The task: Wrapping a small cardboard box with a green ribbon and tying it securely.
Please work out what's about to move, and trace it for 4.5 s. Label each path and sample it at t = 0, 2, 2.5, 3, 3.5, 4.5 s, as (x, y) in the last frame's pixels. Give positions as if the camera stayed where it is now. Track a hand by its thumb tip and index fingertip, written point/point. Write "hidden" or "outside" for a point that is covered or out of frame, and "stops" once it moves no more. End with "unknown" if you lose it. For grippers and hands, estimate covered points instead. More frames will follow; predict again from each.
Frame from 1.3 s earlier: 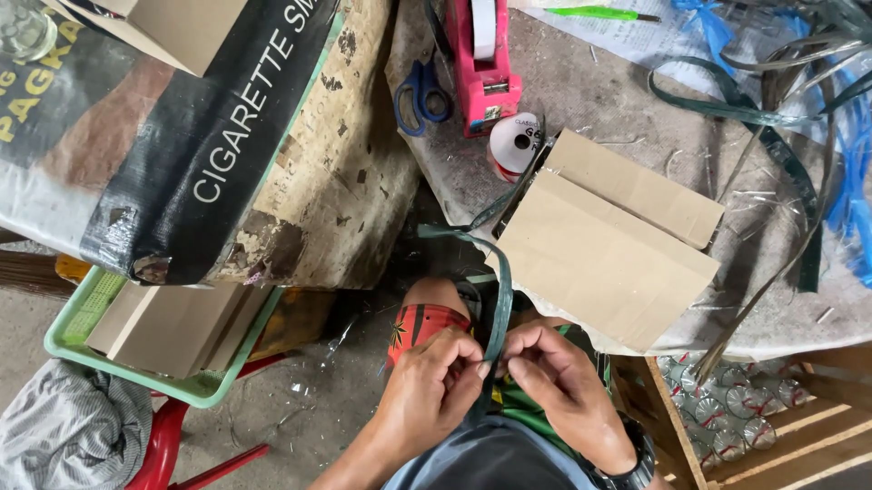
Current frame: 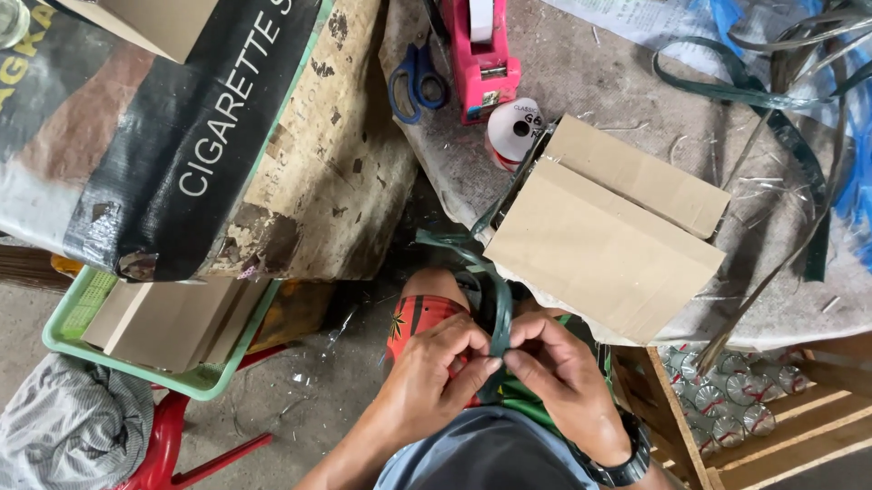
dark green ribbon: (501, 316) (398, 315) (444, 322) (498, 331) (562, 342) (565, 348)
dark green ribbon strip: hidden (654, 320) (813, 178) outside outside outside
left hand: (495, 361)/(479, 366) (198, 365)/(199, 378) unknown

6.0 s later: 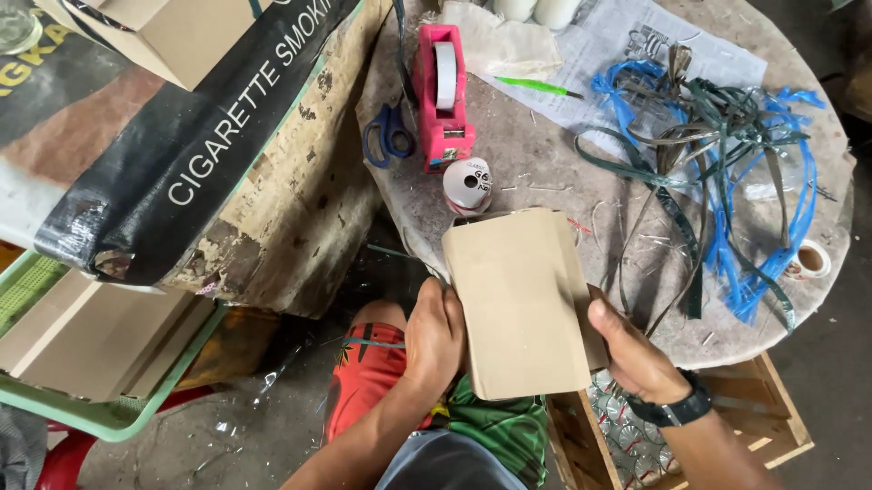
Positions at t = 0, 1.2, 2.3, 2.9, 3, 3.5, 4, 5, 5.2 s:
small cardboard box: (520, 302) (549, 298) (541, 272) (552, 280) stops
dark green ribbon: (381, 343) hidden (612, 254) (624, 260) (604, 261) (568, 266) (587, 279) (592, 314) (591, 305)
left hand: (447, 294)/(447, 300) (508, 305)/(510, 293) (510, 276)/(473, 294) (529, 315)/(523, 311) (546, 305)/(542, 296) (574, 260)/(575, 252) (631, 260)/(639, 257) (612, 256)/(611, 268) (597, 245)/(594, 251)
right hand: (597, 298)/(578, 282) (600, 333)/(564, 315) (624, 246)/(623, 234) (624, 255)/(625, 251) (617, 258)/(615, 254) (587, 263)/(576, 267) (595, 280)/(584, 271) (623, 294)/(604, 271) (656, 293)/(635, 282)

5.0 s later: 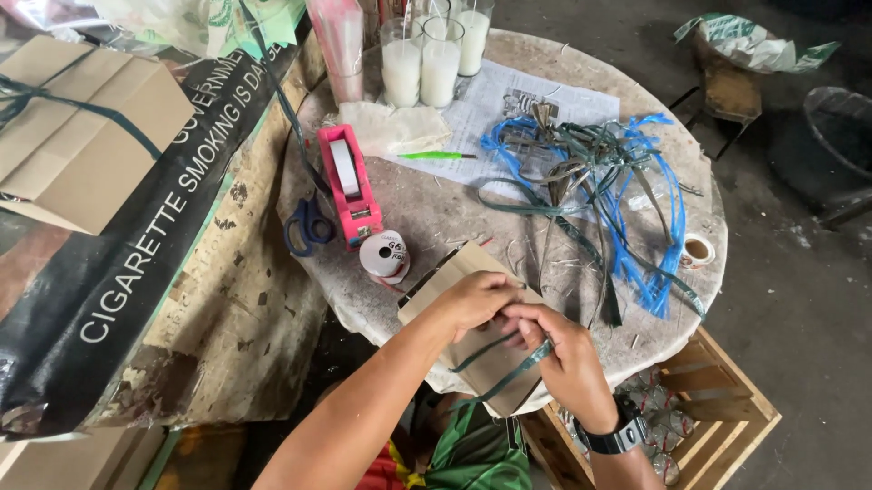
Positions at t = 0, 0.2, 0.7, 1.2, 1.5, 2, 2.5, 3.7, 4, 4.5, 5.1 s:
dark green ribbon: (511, 351) (511, 343) (521, 332) (521, 325) (518, 339) (502, 337) (495, 322) (514, 329) (518, 328) (519, 326) (520, 316)
left hand: (518, 294)/(521, 304) (504, 287)/(502, 293) (510, 328)/(504, 330) (517, 353)/(511, 352) (488, 331)/(483, 320) (476, 307)/(473, 297) (484, 332)/(482, 333) (521, 284)/(519, 283) (533, 301)/(527, 293) (523, 299)/(517, 303) (530, 286)/(528, 295)
right hand: (527, 327)/(506, 311) (558, 319)/(540, 313) (530, 333)/(512, 326) (523, 331)/(515, 326) (527, 339)/(523, 329) (513, 322)/(514, 317) (500, 326)/(503, 320) (531, 305)/(522, 310) (532, 306)/(528, 315) (544, 308)/(534, 304) (549, 308)/(542, 301)

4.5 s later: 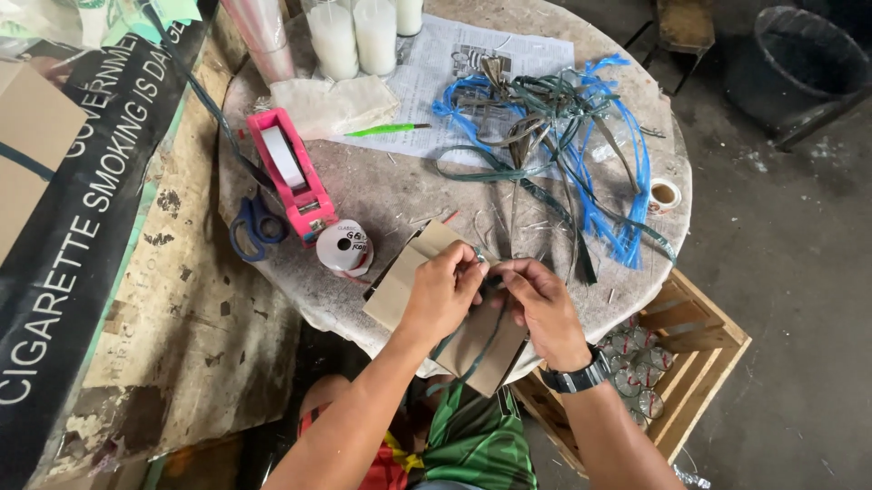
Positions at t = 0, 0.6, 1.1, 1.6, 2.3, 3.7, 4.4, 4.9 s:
dark green ribbon: (485, 297) (485, 286) (490, 282) (504, 277) (491, 256) (495, 270) stops
left hand: (485, 268)/(479, 273) (491, 254)/(490, 263) (484, 256)/(480, 261) (493, 268)/(489, 267) (492, 256)/(487, 252) (501, 244)/(504, 249) (499, 244)/(498, 240) (491, 240)/(490, 242)
right hand: (508, 275)/(498, 271) (513, 274)/(506, 267) (511, 275)/(510, 266) (508, 255)/(505, 254) (510, 235)/(503, 233) (519, 249)/(519, 241) (519, 243)/(514, 250) (521, 253)/(517, 260)

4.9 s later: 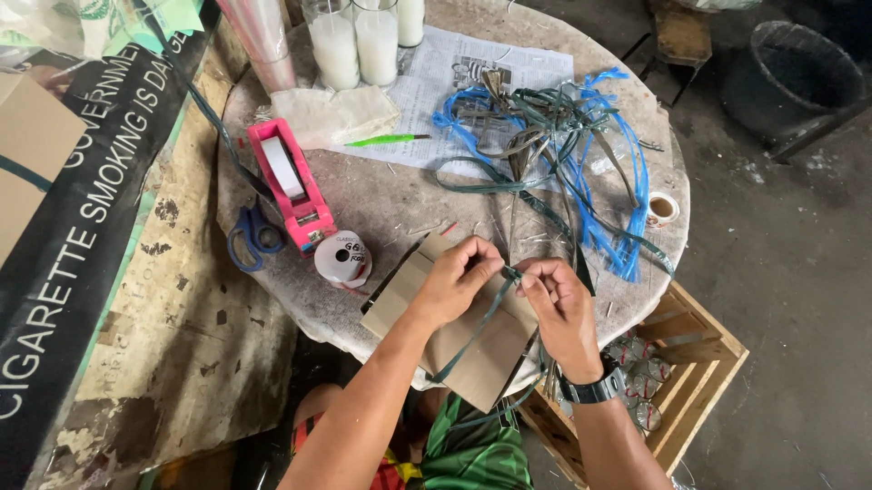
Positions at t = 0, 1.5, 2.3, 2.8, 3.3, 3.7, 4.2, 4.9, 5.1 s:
dark green ribbon: (501, 289) (514, 311) (502, 298) (493, 300) (489, 295) (487, 295) (500, 300) (498, 299) (494, 304)
left hand: (499, 259)/(498, 261) (503, 284)/(495, 267) (484, 284)/(487, 271) (490, 296)/(491, 288) (484, 293)/(482, 291) (488, 298)/(488, 299) (475, 337)/(470, 344) (472, 322)/(468, 317) (469, 359)/(453, 349)
right hand: (529, 274)/(525, 281) (550, 290)/(541, 273) (521, 286)/(503, 261) (509, 284)/(496, 283) (508, 286)/(503, 285) (507, 267)/(498, 272) (543, 253)/(531, 263) (550, 242)/(548, 251) (547, 240)/(541, 248)

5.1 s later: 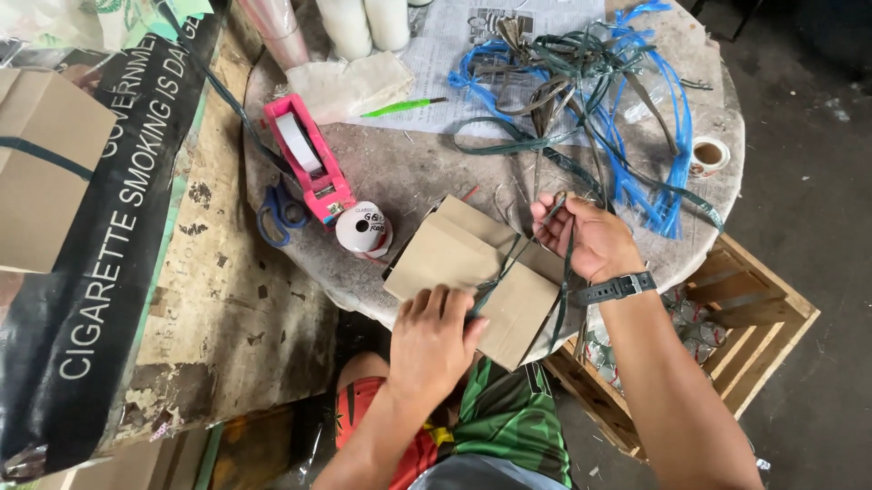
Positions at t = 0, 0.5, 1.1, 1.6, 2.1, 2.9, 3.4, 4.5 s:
dark green ribbon: (510, 261) (486, 279) (481, 275) (480, 269) (483, 268) (502, 253) (502, 242) (507, 256)
left hand: (483, 316)/(466, 306) (445, 310)/(431, 315) (455, 342)/(440, 333) (449, 342)/(434, 337) (446, 340)/(427, 335) (483, 275)/(480, 251) (483, 254)/(477, 254) (476, 262)/(467, 271)
right hand: (568, 192)/(561, 201) (516, 275)/(520, 264) (506, 239)/(509, 243) (516, 235)/(513, 237) (511, 233)/(514, 234) (521, 236)/(518, 227) (521, 231)/(522, 224) (582, 216)/(585, 216)

